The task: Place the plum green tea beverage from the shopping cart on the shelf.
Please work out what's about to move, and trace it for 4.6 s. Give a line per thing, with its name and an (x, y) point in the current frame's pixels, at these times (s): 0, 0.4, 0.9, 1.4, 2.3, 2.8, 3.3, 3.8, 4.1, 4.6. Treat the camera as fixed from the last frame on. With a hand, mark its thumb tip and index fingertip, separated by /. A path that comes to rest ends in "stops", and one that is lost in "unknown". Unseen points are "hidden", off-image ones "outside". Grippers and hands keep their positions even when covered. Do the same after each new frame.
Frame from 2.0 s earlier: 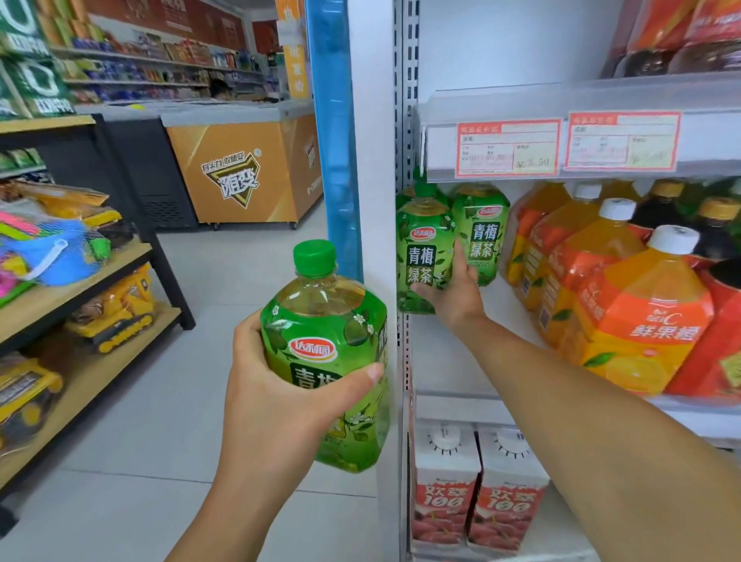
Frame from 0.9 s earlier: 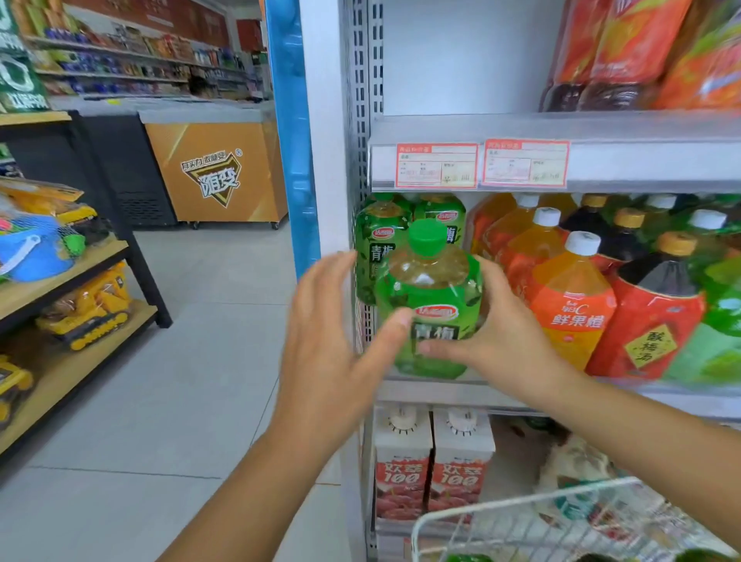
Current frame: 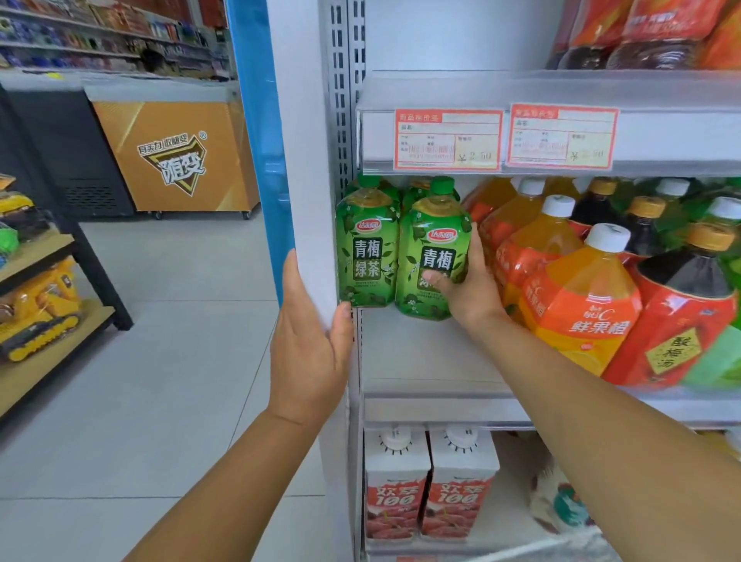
large plum green tea bottle with green cap: hidden hidden hidden hidden outside outside (350, 403) (272, 373) (272, 369) (319, 380)
large plum green tea bottle with green cap: hidden hidden hidden hidden outside outside (597, 356) (400, 283) (387, 273) (367, 251)
left hand: (345, 304)/(310, 244) (345, 303)/(319, 246) (343, 300)/(298, 247) (572, 474)/(561, 383) unknown
right hand: (426, 273)/(471, 221) (426, 262)/(464, 223) (436, 285)/(469, 234) outside outside outside (608, 406)/(650, 251) (400, 298)/(420, 238) (384, 302)/(416, 265) (389, 294)/(398, 263)

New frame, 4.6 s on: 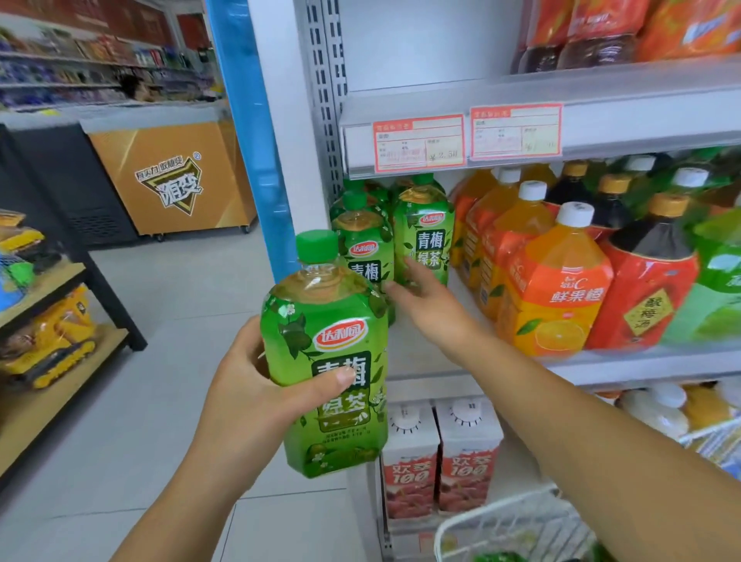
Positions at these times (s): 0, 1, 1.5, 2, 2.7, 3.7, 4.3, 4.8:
large plum green tea bottle with green cap: (329, 363) (432, 267) (426, 259) stops
large plum green tea bottle with green cap: (364, 249) (360, 275) stops
large plum green tea bottle with green cap: outside outside outside outside outside (716, 510) outside outside
left hand: (354, 389)/(316, 317) (330, 252)/(282, 203) (312, 251)/(280, 226) (536, 457)/(538, 388) outside outside outside outside
right hand: (385, 285)/(392, 257) (432, 294)/(461, 251) (435, 301)/(458, 259) outside outside unknown

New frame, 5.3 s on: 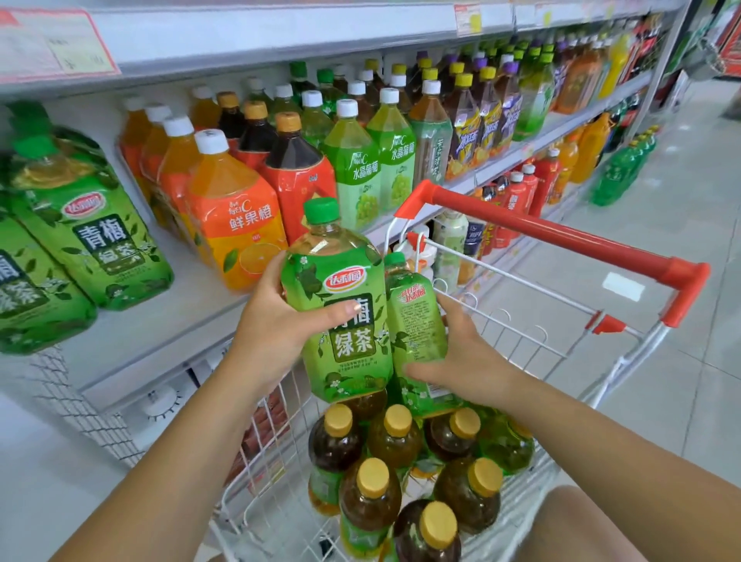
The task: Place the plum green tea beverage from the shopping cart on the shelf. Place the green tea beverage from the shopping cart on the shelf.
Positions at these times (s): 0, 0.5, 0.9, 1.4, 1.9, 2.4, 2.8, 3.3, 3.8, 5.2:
large plum green tea bottle with green cap: (337, 311) (267, 303) (21, 372) outside outside outside (122, 324) (122, 243) (124, 253) (109, 241)
large plum green tea bottle with green cap: (417, 338) (412, 331) (205, 261) (28, 274) (38, 283) outside outside stops
slim green tea bottle with yellow cap: (369, 510) (369, 510) hidden hidden hidden hidden hidden hidden hidden (368, 446)
left hand: (358, 315)/(321, 254) (288, 300)/(235, 230) (24, 370)/outside outside outside outside (154, 317)/(51, 261) outside outside (340, 462)/(308, 420)
right hand: (396, 371)/(429, 292) (386, 347)/(438, 288) (209, 314)/(230, 224) (59, 320)/(47, 228) (78, 317)/(82, 239) (51, 328)/(50, 254) (138, 350)/(105, 262) (131, 273)/(117, 191) (125, 263)/(138, 192) (389, 466)/(379, 430)

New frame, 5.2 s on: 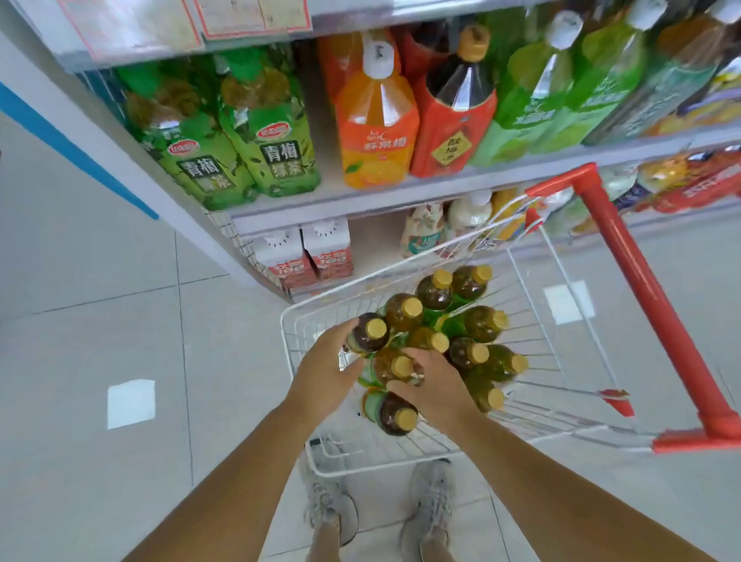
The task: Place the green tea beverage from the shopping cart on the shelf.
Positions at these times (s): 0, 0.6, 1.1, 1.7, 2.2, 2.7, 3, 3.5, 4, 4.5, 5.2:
slim green tea bottle with yellow cap: (382, 367) (386, 371) (272, 325) (250, 319) outside outside outside outside outside outside outside
slim dark green tea bottle with yellow cap: (364, 336) (364, 336) (364, 336) (355, 314) hidden hidden outside outside outside outside outside
left hand: (364, 358)/(358, 319) (379, 404)/(372, 333) (308, 346)/(281, 304) (288, 338)/(262, 293) outside outside outside outside outside outside outside
right hand: (389, 380)/(398, 350) (408, 375)/(399, 344) (382, 345)/(391, 313) (368, 301)/(370, 285) unknown

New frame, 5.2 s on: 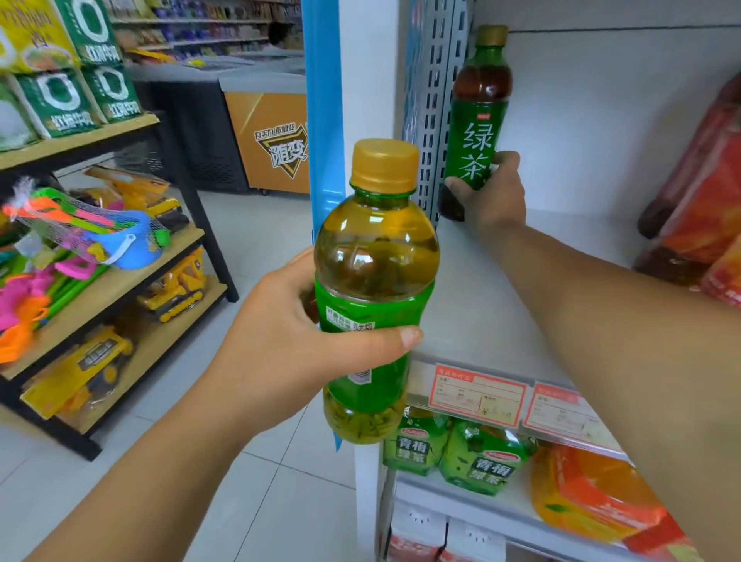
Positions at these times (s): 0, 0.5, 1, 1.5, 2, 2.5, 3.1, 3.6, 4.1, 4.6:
slim green tea bottle with yellow cap: (373, 295) (373, 297) (499, 293) (555, 209) (543, 194) (543, 172) (538, 147) (531, 132) (524, 143) (524, 143)
left hand: (413, 345)/(406, 279) (439, 363)/(413, 271) (678, 341)/(534, 267) (391, 207)/(322, 142) (392, 223)/(337, 142) (395, 217)/(363, 141) (403, 226)/(354, 143) (400, 225)/(364, 146) (399, 222)/(340, 143) outside
right hand: (448, 178)/(485, 160) (457, 180)/(497, 151) (469, 470)/(538, 260) (517, 276)/(564, 182) (503, 262)/(548, 197) (510, 241)/(556, 196) (515, 197)/(543, 164) (510, 175)/(549, 140) (538, 180)/(575, 123) outside

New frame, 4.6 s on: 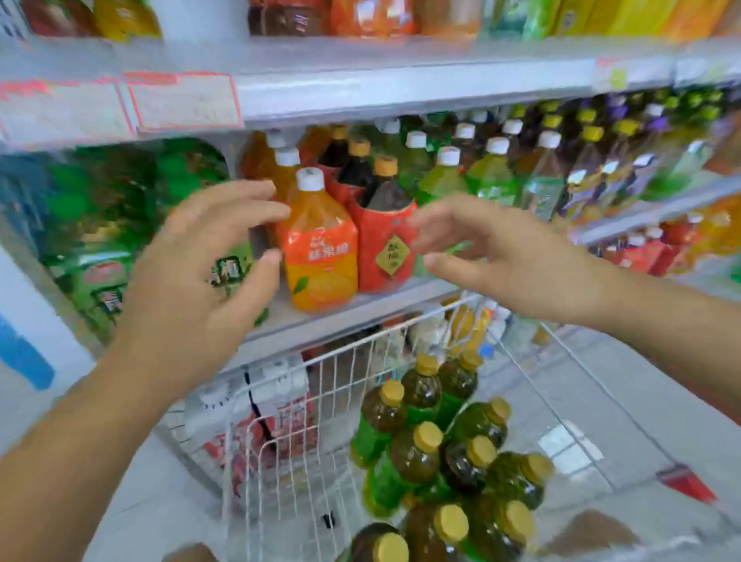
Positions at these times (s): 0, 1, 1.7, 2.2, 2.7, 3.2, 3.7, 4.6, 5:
slim green tea bottle with yellow cap: (402, 467) (394, 470) (391, 370) hidden outside outside outside outside outside
slim green tea bottle with yellow cap: (377, 423) (374, 421) (294, 338) hidden hidden hidden hidden outside outside
left hand: (266, 245)/(277, 203) (390, 427)/(388, 374) (329, 300)/(318, 263) outside unknown
right hand: (421, 264)/(407, 234) (402, 483)/(395, 419) (393, 338)/(400, 283) outside outside outside outside outside outside

